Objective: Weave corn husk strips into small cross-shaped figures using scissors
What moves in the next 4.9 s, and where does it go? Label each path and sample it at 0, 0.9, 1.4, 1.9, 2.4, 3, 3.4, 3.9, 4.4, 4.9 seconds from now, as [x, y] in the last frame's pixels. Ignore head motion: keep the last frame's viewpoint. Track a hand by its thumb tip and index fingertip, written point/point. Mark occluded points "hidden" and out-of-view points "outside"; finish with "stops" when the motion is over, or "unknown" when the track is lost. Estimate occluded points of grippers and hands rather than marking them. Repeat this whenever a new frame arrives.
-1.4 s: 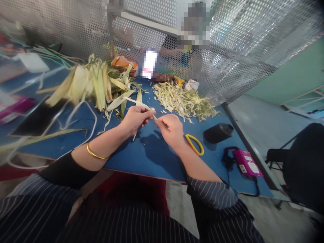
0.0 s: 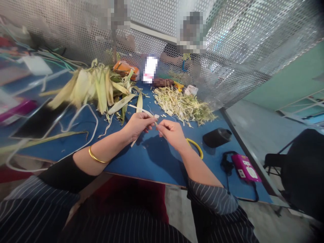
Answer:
woven corn husk cross: [155, 119] [161, 127] [157, 119] [160, 117] [166, 114] [156, 120] [157, 123] [162, 140] [153, 121] [149, 117]
left hand: [158, 118]/[154, 123] [164, 128]/[161, 132] [159, 119]/[156, 122] [160, 122]/[163, 120] [150, 102]/[158, 109] [161, 121]/[161, 124] [162, 121]/[159, 127] [169, 141]/[165, 146] [154, 119]/[158, 121] [150, 113]/[156, 114]
right hand: [157, 126]/[158, 132] [166, 120]/[169, 126] [159, 122]/[160, 129] [160, 122]/[159, 124] [169, 118]/[166, 118] [163, 123]/[159, 116] [166, 121]/[162, 125] [160, 126]/[160, 127] [159, 129]/[156, 128] [156, 130]/[154, 131]

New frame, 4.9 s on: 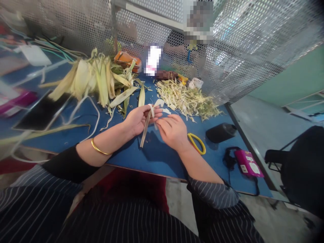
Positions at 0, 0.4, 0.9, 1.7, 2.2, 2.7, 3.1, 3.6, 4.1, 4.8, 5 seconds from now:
woven corn husk cross: [152, 110] [157, 112] [159, 116] [157, 114] [164, 119] [165, 120] [160, 112] [160, 113] [163, 116] [164, 119] [164, 120]
left hand: [153, 106]/[159, 107] [160, 114]/[164, 112] [162, 112]/[165, 118] [160, 113]/[156, 118] [164, 125]/[162, 129] [168, 127]/[167, 126] [163, 114]/[161, 113] [161, 114]/[158, 111] [163, 117]/[160, 115] [166, 120]/[162, 119] [167, 122]/[164, 121]
right hand: [159, 124]/[157, 125] [154, 127]/[150, 126] [170, 116]/[169, 115] [161, 122]/[157, 119] [169, 115]/[167, 119] [166, 117]/[169, 124] [171, 116]/[172, 111] [171, 120]/[168, 119] [168, 121]/[169, 128] [167, 121]/[168, 128] [165, 118]/[169, 125]

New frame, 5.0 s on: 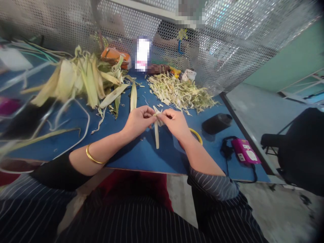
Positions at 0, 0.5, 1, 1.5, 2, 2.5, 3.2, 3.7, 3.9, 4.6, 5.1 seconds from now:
woven corn husk cross: [156, 116] [162, 125] [165, 132] [164, 126] [158, 117] [157, 117] [153, 106] [149, 106] [147, 104] [149, 109] [155, 118]
left hand: [159, 118]/[156, 117] [161, 127]/[162, 128] [164, 137]/[161, 141] [165, 123]/[170, 131] [161, 116]/[162, 121] [159, 119]/[160, 123] [156, 110]/[158, 108] [154, 108]/[156, 108] [152, 105]/[154, 107] [155, 109]/[151, 115] [161, 116]/[158, 123]
right hand: [158, 115]/[162, 122] [161, 114]/[163, 117] [167, 109]/[168, 113] [172, 104]/[171, 108] [167, 105]/[164, 109] [168, 107]/[166, 110] [151, 116]/[153, 119] [150, 123]/[152, 128] [154, 119]/[154, 124] [159, 116]/[158, 123] [163, 111]/[162, 116]

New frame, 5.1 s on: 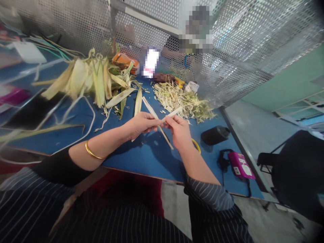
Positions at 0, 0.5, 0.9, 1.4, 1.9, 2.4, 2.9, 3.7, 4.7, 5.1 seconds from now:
woven corn husk cross: [159, 123] [161, 127] [163, 135] [163, 135] [160, 128] [157, 111] [157, 113] [156, 115] [160, 125] [159, 127]
left hand: [165, 122]/[162, 128] [166, 126]/[164, 132] [169, 135]/[165, 141] [168, 137]/[167, 143] [164, 125]/[162, 130] [162, 116]/[163, 115] [162, 118]/[161, 116] [160, 116]/[157, 118] [164, 125]/[160, 129] [163, 128]/[159, 131]
right hand: [167, 117]/[166, 122] [178, 113]/[177, 121] [160, 122]/[162, 125] [163, 119]/[161, 122] [164, 121]/[165, 125] [168, 118]/[165, 121] [158, 125]/[156, 130] [160, 123]/[160, 130] [167, 117]/[166, 118] [167, 117]/[166, 118]

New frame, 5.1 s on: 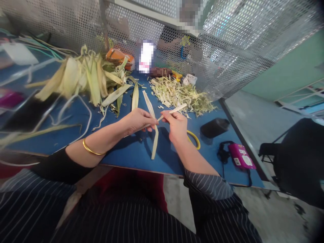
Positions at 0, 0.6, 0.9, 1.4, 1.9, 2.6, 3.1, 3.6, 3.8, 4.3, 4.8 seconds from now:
woven corn husk cross: [156, 122] [153, 110] [159, 109] [155, 113] [153, 115] [157, 125] [154, 120] [152, 115] [150, 113] [154, 115] [153, 115]
left hand: [160, 123]/[156, 126] [156, 112]/[157, 113] [147, 105]/[150, 102] [158, 114]/[159, 119] [158, 115]/[158, 119] [162, 124]/[160, 131] [157, 117]/[157, 123] [156, 114]/[158, 115] [156, 116]/[157, 115] [157, 115]/[160, 114] [158, 116]/[157, 113]
right hand: [163, 111]/[163, 113] [159, 115]/[159, 117] [167, 112]/[164, 114] [163, 114]/[160, 117] [160, 117]/[160, 117] [159, 114]/[158, 122] [159, 119]/[158, 121] [156, 121]/[154, 120] [151, 125]/[145, 123] [161, 116]/[162, 120] [159, 116]/[158, 118]

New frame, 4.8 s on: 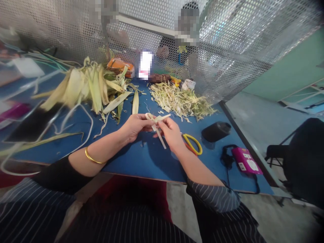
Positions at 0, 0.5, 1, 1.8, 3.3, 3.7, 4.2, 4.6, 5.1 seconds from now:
woven corn husk cross: [153, 121] [151, 120] [152, 119] [157, 126] [156, 121] [157, 123] [161, 134] [161, 136] [159, 131]
left hand: [158, 122]/[157, 119] [154, 121]/[152, 119] [154, 121]/[154, 118] [160, 130]/[161, 130] [156, 123]/[154, 124] [158, 127]/[157, 128] [159, 137]/[158, 141] [160, 139]/[158, 144] [162, 135]/[161, 137]
right hand: [159, 122]/[158, 124] [155, 130]/[151, 129] [160, 124]/[160, 128] [162, 122]/[163, 127] [162, 128]/[163, 135] [160, 126]/[161, 133] [160, 125]/[161, 129] [168, 118]/[166, 122] [167, 117]/[167, 116]

